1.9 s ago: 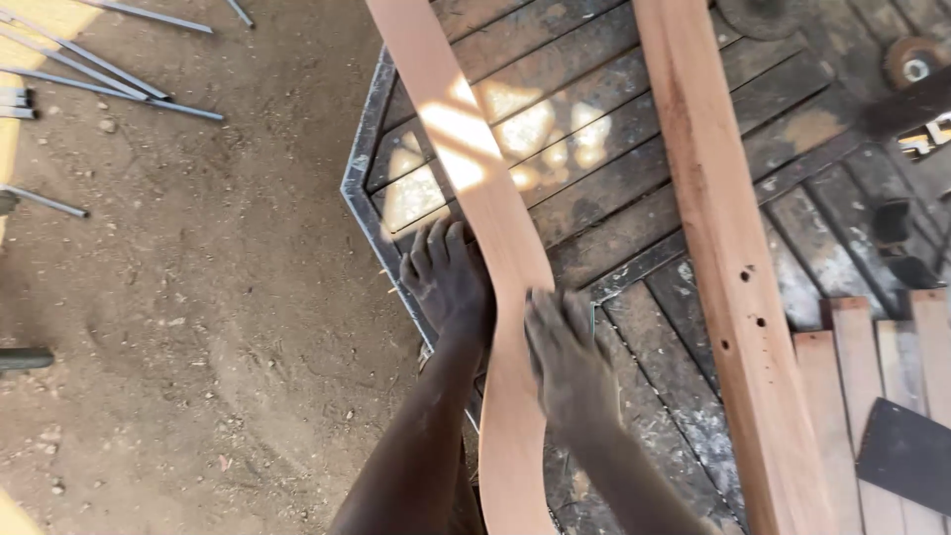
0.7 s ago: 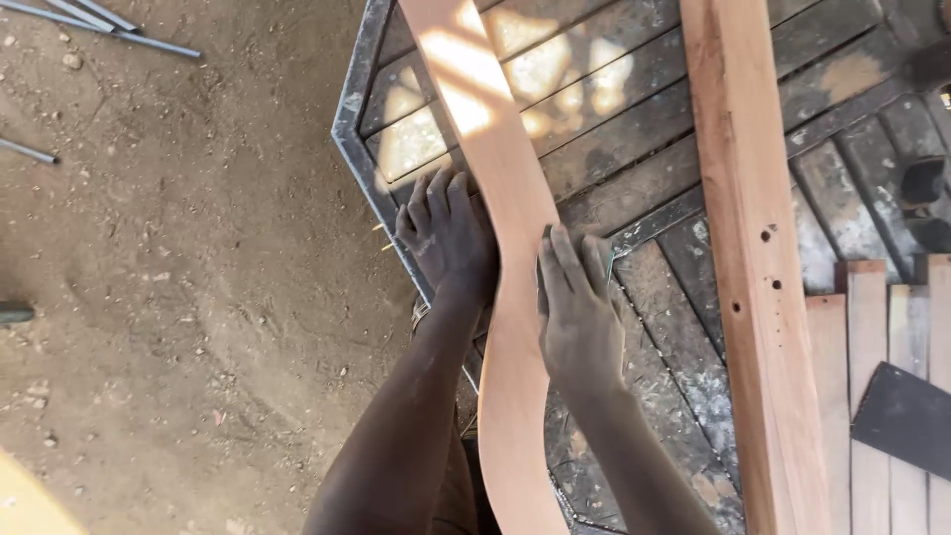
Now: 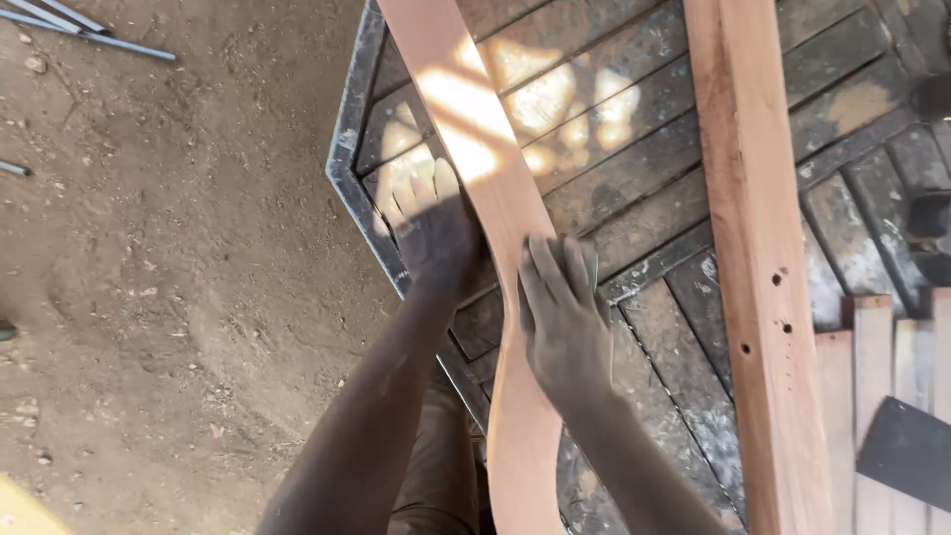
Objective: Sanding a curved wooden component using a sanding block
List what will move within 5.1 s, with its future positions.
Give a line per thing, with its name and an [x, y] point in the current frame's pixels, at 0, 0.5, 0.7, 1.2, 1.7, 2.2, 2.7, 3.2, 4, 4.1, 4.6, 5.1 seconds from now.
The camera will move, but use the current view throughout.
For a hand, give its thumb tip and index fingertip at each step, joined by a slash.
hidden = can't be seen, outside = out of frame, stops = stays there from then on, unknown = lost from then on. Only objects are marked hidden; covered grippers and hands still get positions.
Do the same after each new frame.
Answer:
curved wooden piece: [502, 196] [506, 203] [478, 140] [504, 198] [494, 175] [503, 199] stops
dark sanding block: [565, 270] [540, 267] [494, 173] [532, 254] [516, 221] [519, 253] [526, 284] [535, 306] [535, 263] [553, 314] [553, 361] [538, 300]
left hand: [469, 217]/[465, 224] [434, 141]/[411, 84] [425, 124]/[417, 102] [411, 141]/[413, 108] [425, 145]/[416, 109] [414, 154]/[412, 113] [410, 144]/[410, 111] [412, 154]/[412, 115] [409, 161]/[413, 114] [414, 151]/[410, 105] [415, 154]/[415, 114] [416, 150]/[415, 113]
right hand: [529, 309]/[520, 250] [499, 297]/[494, 261] [455, 210]/[454, 193] [515, 298]/[488, 243] [480, 256]/[473, 210] [483, 286]/[479, 243] [499, 323]/[484, 278] [510, 345]/[498, 301] [513, 305]/[497, 252] [530, 359]/[516, 306] [516, 402]/[517, 357] [500, 337]/[495, 284]

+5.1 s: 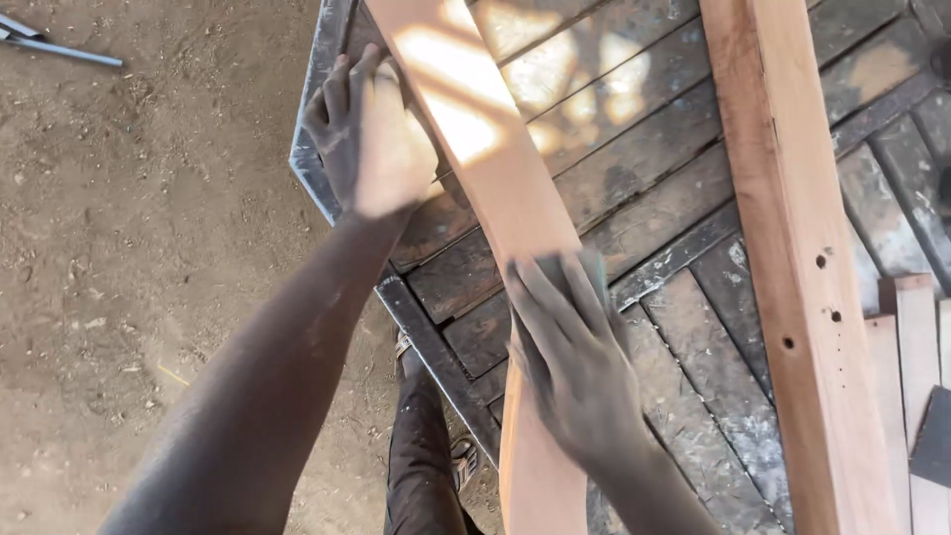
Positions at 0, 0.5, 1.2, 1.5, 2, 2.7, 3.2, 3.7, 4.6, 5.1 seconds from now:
curved wooden piece: [502, 175] [495, 176] [501, 176] [490, 161] [486, 147] [499, 173] [503, 176] [497, 177] [489, 141] [506, 177]
dark sanding block: [565, 290] [594, 298] [596, 364] [559, 219] [545, 194] [560, 280] [574, 311] [556, 237] [530, 184] [553, 250]
left hand: [396, 119]/[392, 72] [406, 102]/[390, 61] [393, 129]/[392, 74] [393, 123]/[390, 65] [404, 114]/[403, 73] [387, 129]/[386, 64] [393, 104]/[391, 66] [423, 85]/[382, 51] [427, 86]/[401, 73] [427, 82]/[405, 75]
right hand: [518, 340]/[508, 274] [554, 356]/[545, 292] [561, 403]/[553, 360] [521, 262]/[512, 201] [491, 229]/[492, 174] [511, 334]/[503, 283] [526, 363]/[523, 307] [520, 293]/[510, 236] [491, 169]/[542, 113] [511, 233]/[571, 175]

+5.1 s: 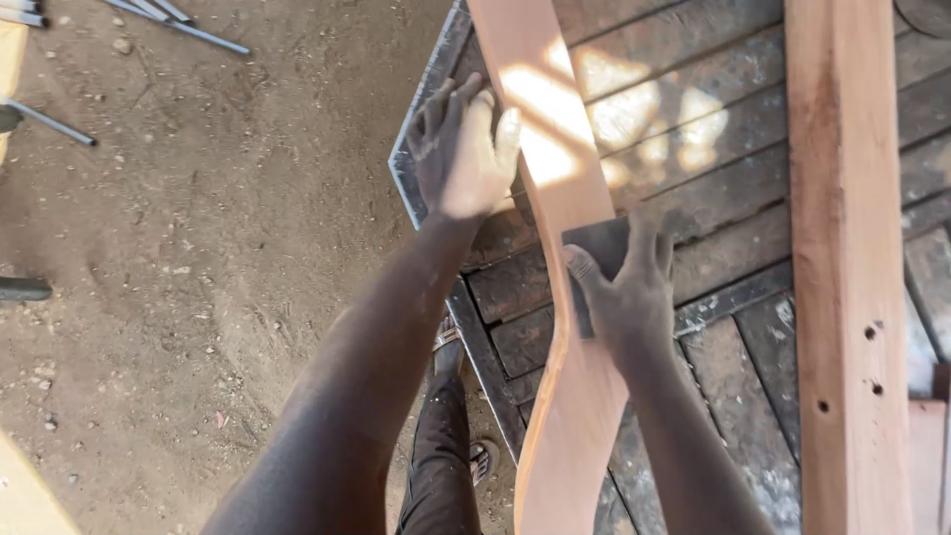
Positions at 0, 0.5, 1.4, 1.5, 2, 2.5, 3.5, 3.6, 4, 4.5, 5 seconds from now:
curved wooden piece: [569, 201] [568, 197] [565, 192] [570, 204] [570, 199] [552, 155] [531, 117] [532, 135] [536, 170] [528, 134] [532, 132]
dark sanding block: [602, 270] [595, 273] [596, 255] [608, 297] [599, 269] [580, 201] [539, 35] [536, 33] [537, 80] [527, 44] [528, 17]
left hand: [516, 111]/[497, 101] [514, 112]/[501, 106] [519, 117]/[501, 115] [520, 116]/[503, 110] [522, 116]/[497, 100] [499, 103]/[495, 102] outside outside outside outside outside
right hand: [568, 249]/[629, 208] [562, 257]/[628, 209] [561, 232]/[633, 175] [580, 275]/[639, 224] [565, 253]/[625, 201] [543, 174]/[599, 139] [510, 4]/outside [509, 5]/outside [498, 54]/[574, 1] [498, 18]/outside outside

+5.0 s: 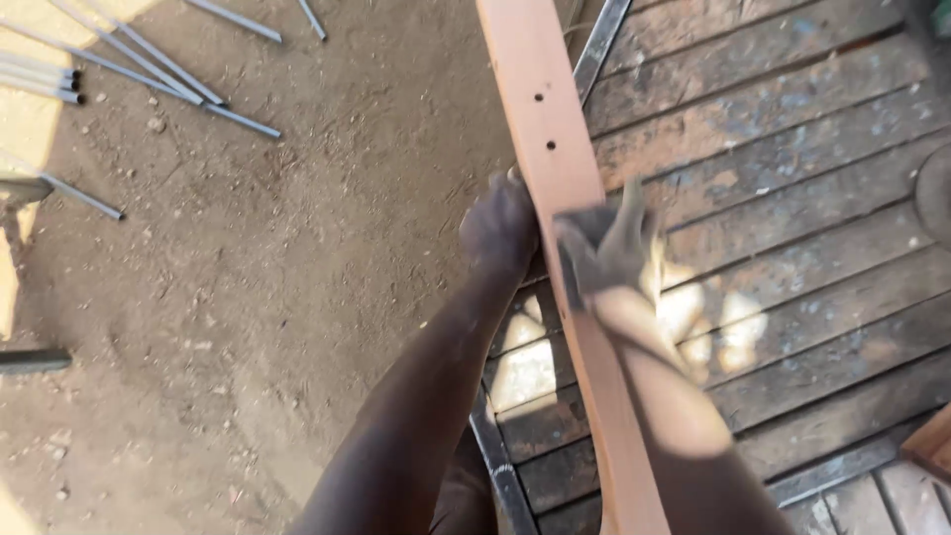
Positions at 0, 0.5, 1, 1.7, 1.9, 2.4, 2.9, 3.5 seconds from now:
curved wooden piece: [588, 354] [598, 352] [598, 343] [604, 331] [591, 343] [586, 302] [570, 229] [565, 222]
dark sanding block: [588, 250] [608, 236] [613, 243] [595, 166] [606, 267] [552, 32] outside outside
left hand: [514, 175]/[518, 198] [511, 174]/[514, 200] [515, 157]/[510, 189] [519, 163]/[515, 199] [512, 167]/[513, 200] [489, 105]/[506, 134] outside outside
right hand: [560, 227]/[640, 177] [580, 215]/[628, 183] [583, 225]/[619, 193] [565, 142]/[604, 113] [583, 248]/[619, 212] [531, 2]/outside outside outside

